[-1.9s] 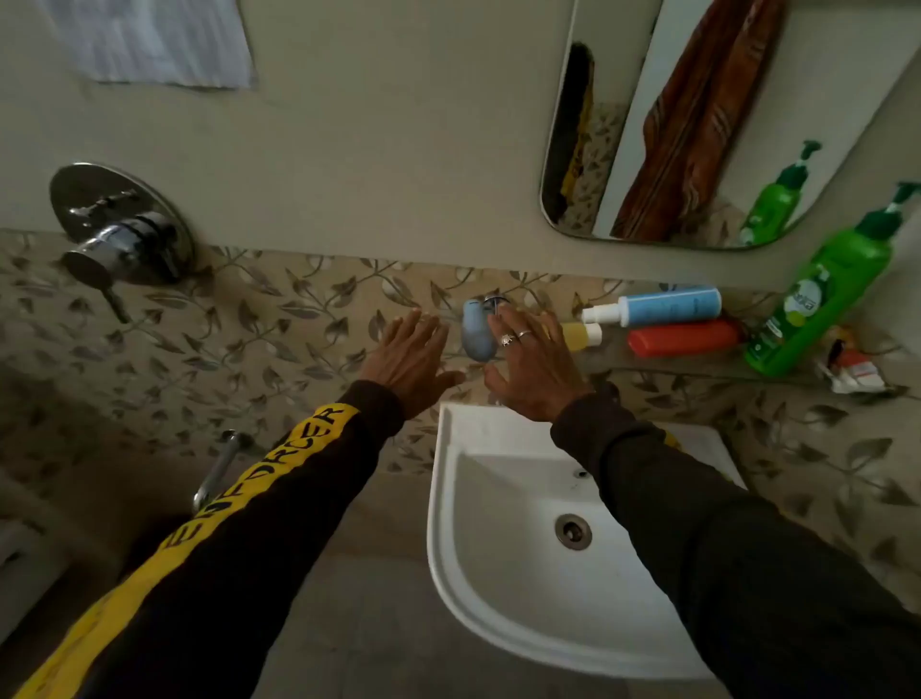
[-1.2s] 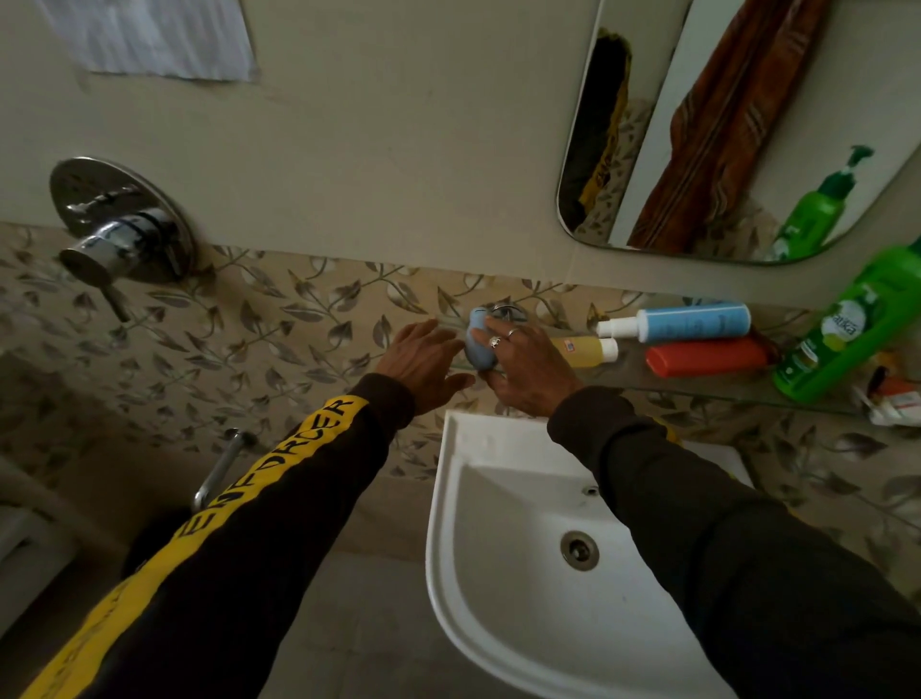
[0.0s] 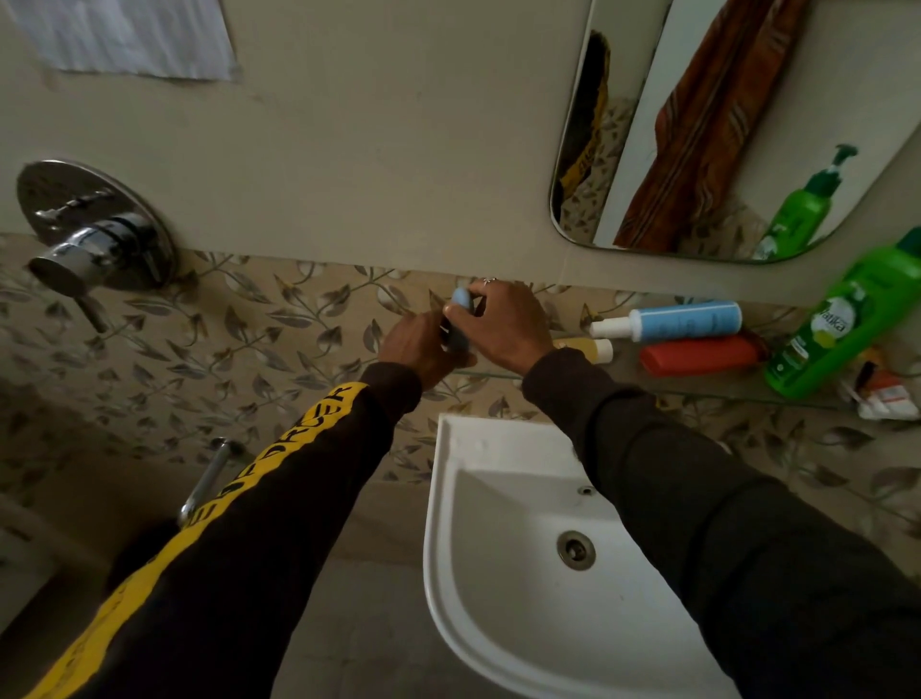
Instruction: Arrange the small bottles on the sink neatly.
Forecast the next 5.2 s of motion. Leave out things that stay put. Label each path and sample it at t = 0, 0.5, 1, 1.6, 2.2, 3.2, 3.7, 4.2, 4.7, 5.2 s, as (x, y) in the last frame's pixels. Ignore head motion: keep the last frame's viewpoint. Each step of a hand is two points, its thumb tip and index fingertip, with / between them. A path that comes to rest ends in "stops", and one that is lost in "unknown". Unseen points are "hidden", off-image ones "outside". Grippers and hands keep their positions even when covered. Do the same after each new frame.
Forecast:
yellow tube with white cap: (583, 350) (583, 350) (583, 350) (583, 350) (583, 350) (588, 354) (595, 331) (549, 316) (534, 322) (533, 325)
left hand: (471, 355)/(456, 327) (468, 360)/(455, 335) (452, 351)/(425, 305) (461, 333)/(458, 313) (567, 336)/(560, 320) (558, 374)/(538, 338) (572, 341)/(564, 298) (549, 316)/(532, 268) (535, 328)/(529, 288) (532, 326)/(529, 286)
right hand: (448, 302)/(464, 302) (446, 318)/(468, 298) (519, 275)/(516, 300) (558, 309)/(552, 319) (646, 304)/(635, 313) (596, 372)/(587, 335) (579, 359)/(591, 323) (529, 346)/(532, 325) (512, 353)/(518, 335) (511, 356)/(518, 350)

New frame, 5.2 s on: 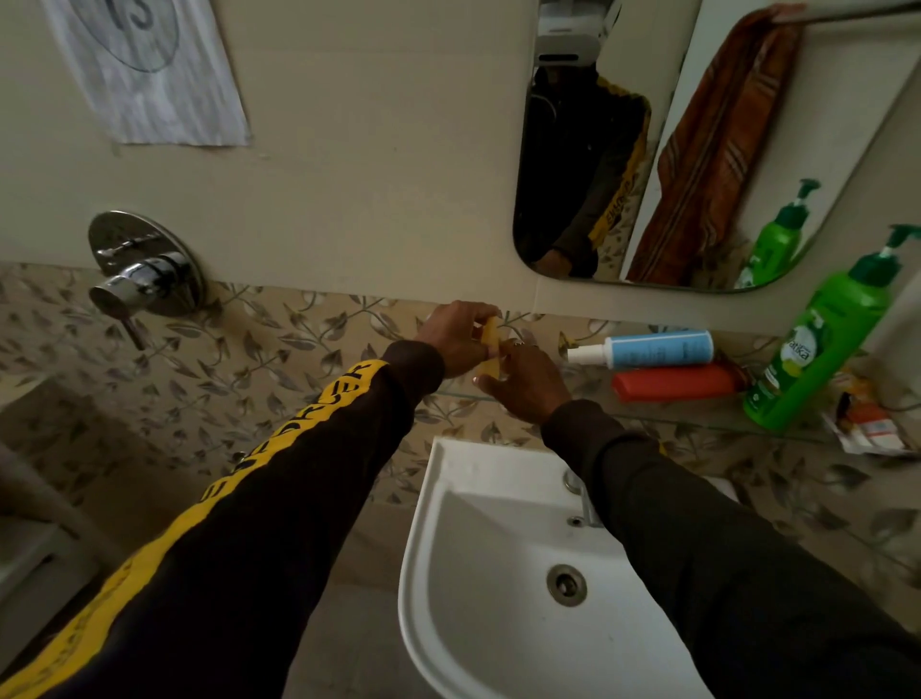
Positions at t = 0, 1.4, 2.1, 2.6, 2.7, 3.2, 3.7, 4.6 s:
yellow tube with white cap: (491, 347) hidden (523, 366) stops
left hand: (497, 349)/(497, 313) (509, 344)/(515, 316) (522, 393)/(513, 357) (582, 403)/(560, 361) (591, 405)/(570, 363) (596, 383)/(588, 344) (574, 372)/(567, 351) (578, 363)/(566, 354)
right hand: (479, 377)/(488, 372) (534, 395)/(573, 353) (571, 411)/(599, 366) (619, 407)/(635, 368) (627, 405)/(644, 370) (650, 382)/(675, 351) (676, 359)/(693, 344) (696, 341)/(702, 331)

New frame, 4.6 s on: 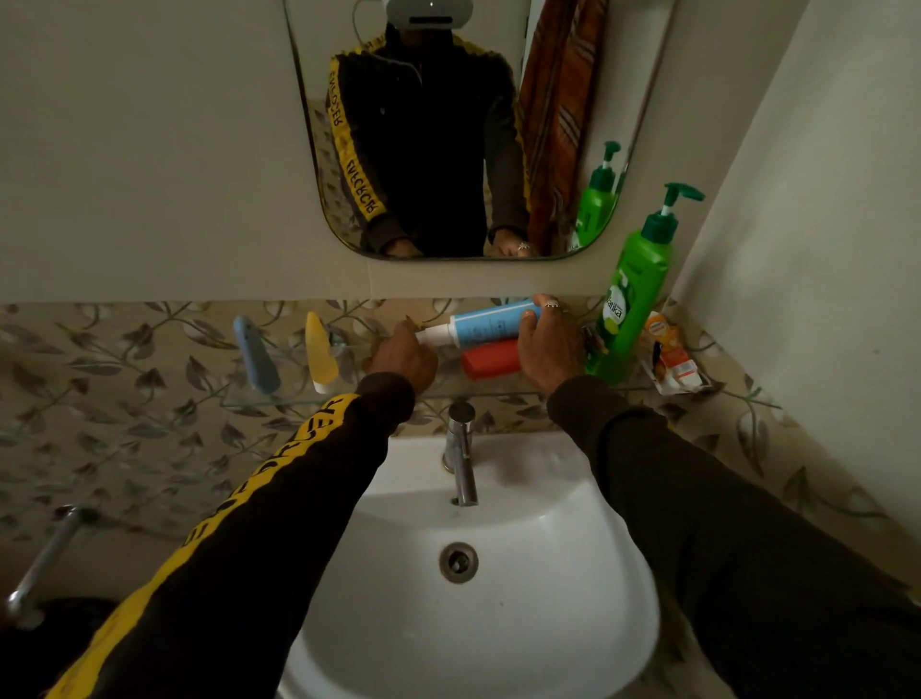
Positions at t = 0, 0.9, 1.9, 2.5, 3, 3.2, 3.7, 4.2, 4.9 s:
blue and white pump bottle: (485, 323) (480, 288) (389, 311) (395, 337) (398, 337) (397, 336) (394, 332) (395, 332) (392, 324)
left hand: (426, 346)/(415, 338) (399, 268)/(388, 261) (353, 249)/(343, 238) (383, 265)/(374, 251) (395, 270)/(388, 255) (393, 269)/(386, 250) (392, 265)/(385, 244) (391, 267)/(376, 236) (440, 252)/(441, 227)
right hand: (532, 310)/(539, 299) (523, 325)/(544, 283) (399, 375)/(421, 350) (390, 354)/(412, 322) (390, 346)/(408, 320) (389, 342)/(406, 319) (386, 345)/(406, 324) (390, 344)/(415, 313) (485, 313)/(522, 278)

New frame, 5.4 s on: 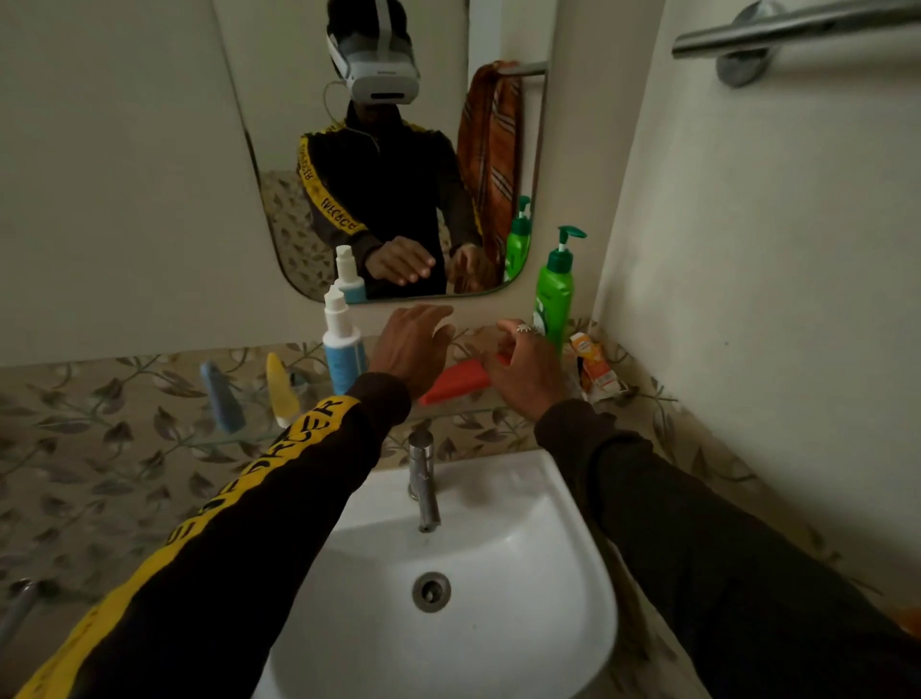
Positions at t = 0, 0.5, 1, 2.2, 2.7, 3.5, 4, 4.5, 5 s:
red bottle: (458, 380) (475, 365) (468, 365) (454, 339) (439, 327) (431, 336) (429, 342) (425, 346) (431, 335)
left hand: (447, 328)/(447, 309) (457, 369)/(443, 345) (469, 392)/(447, 383) (449, 378)/(432, 361) (449, 383)/(430, 339) (442, 385)/(431, 346) (448, 383)/(425, 334) (441, 385)/(407, 324) (432, 360)/(414, 326)
right hand: (480, 344)/(499, 323) (482, 370)/(494, 345) (477, 373)/(492, 351) (469, 346)/(495, 340) (434, 328)/(458, 314) (418, 339)/(444, 313) (414, 343)/(442, 317) (420, 334)/(463, 310) (425, 336)/(472, 310)

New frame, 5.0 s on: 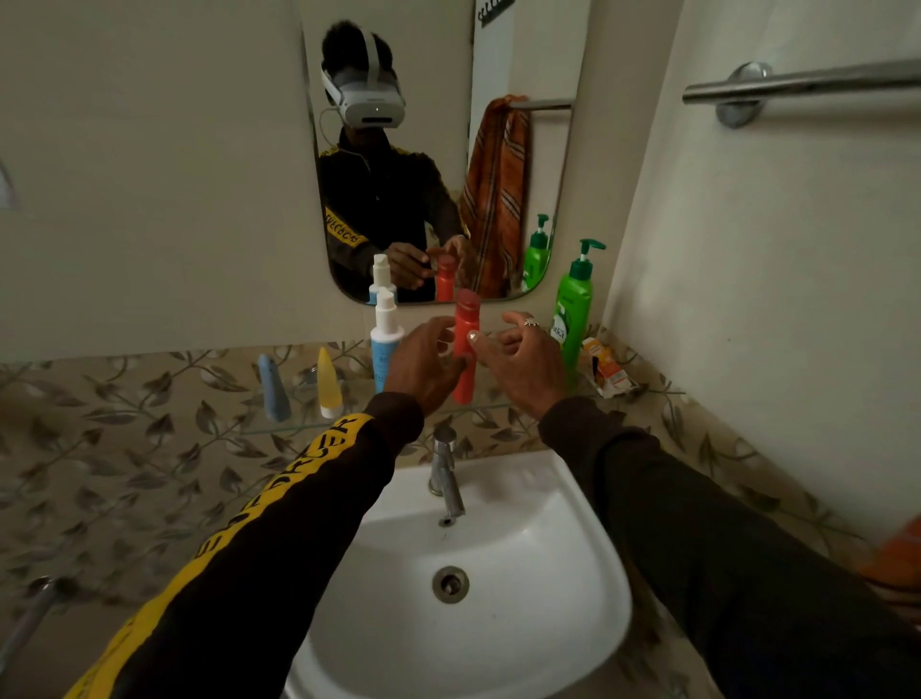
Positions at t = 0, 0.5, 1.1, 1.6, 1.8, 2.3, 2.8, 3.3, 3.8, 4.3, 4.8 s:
green pump bottle: (573, 311) (573, 311) (573, 311) (573, 311) (573, 311) (584, 311) (581, 310) (566, 312) (556, 309) (555, 310) (547, 308)
left hand: (474, 352)/(456, 323) (498, 341)/(488, 323) (552, 351)/(530, 322) (560, 352)/(537, 319) (559, 358)/(535, 321) (572, 364)/(554, 325) (564, 362)/(554, 322) (546, 361)/(538, 319) (535, 359)/(526, 316) (537, 360)/(523, 316) (537, 360)/(514, 320)
right hand: (472, 329)/(507, 310) (528, 311)/(541, 304) (605, 325)/(611, 312) (599, 332)/(606, 316) (587, 332)/(591, 324) (574, 330)/(580, 315) (569, 327)/(572, 317) (553, 327)/(557, 323) (542, 324)/(543, 318) (540, 329)/(544, 319) (555, 320)/(568, 310)

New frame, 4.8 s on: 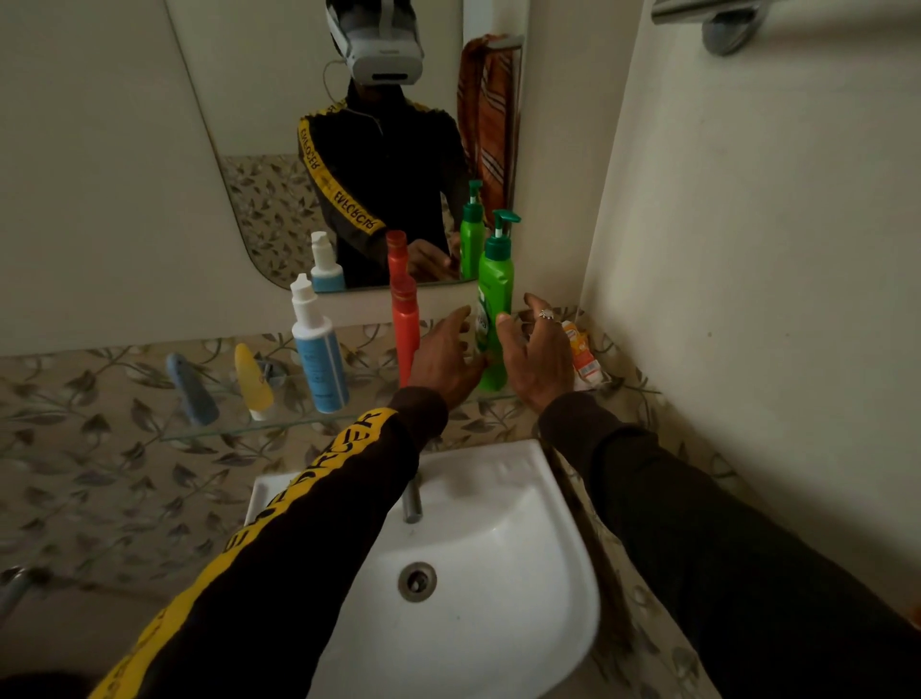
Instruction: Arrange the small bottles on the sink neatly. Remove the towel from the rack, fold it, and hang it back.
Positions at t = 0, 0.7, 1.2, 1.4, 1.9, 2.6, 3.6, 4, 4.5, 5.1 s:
left hand: (490, 354)/(466, 307) (494, 365)/(486, 330) (497, 361)/(494, 296) (509, 344)/(496, 266) (530, 322)/(514, 198) (482, 303)/(445, 154) (782, 420)/(775, 83) outside unknown
right hand: (502, 311)/(528, 295) (544, 345)/(570, 329) (533, 338)/(586, 286) (534, 329)/(585, 258) (563, 300)/(628, 202) (538, 296)/(620, 171) unknown

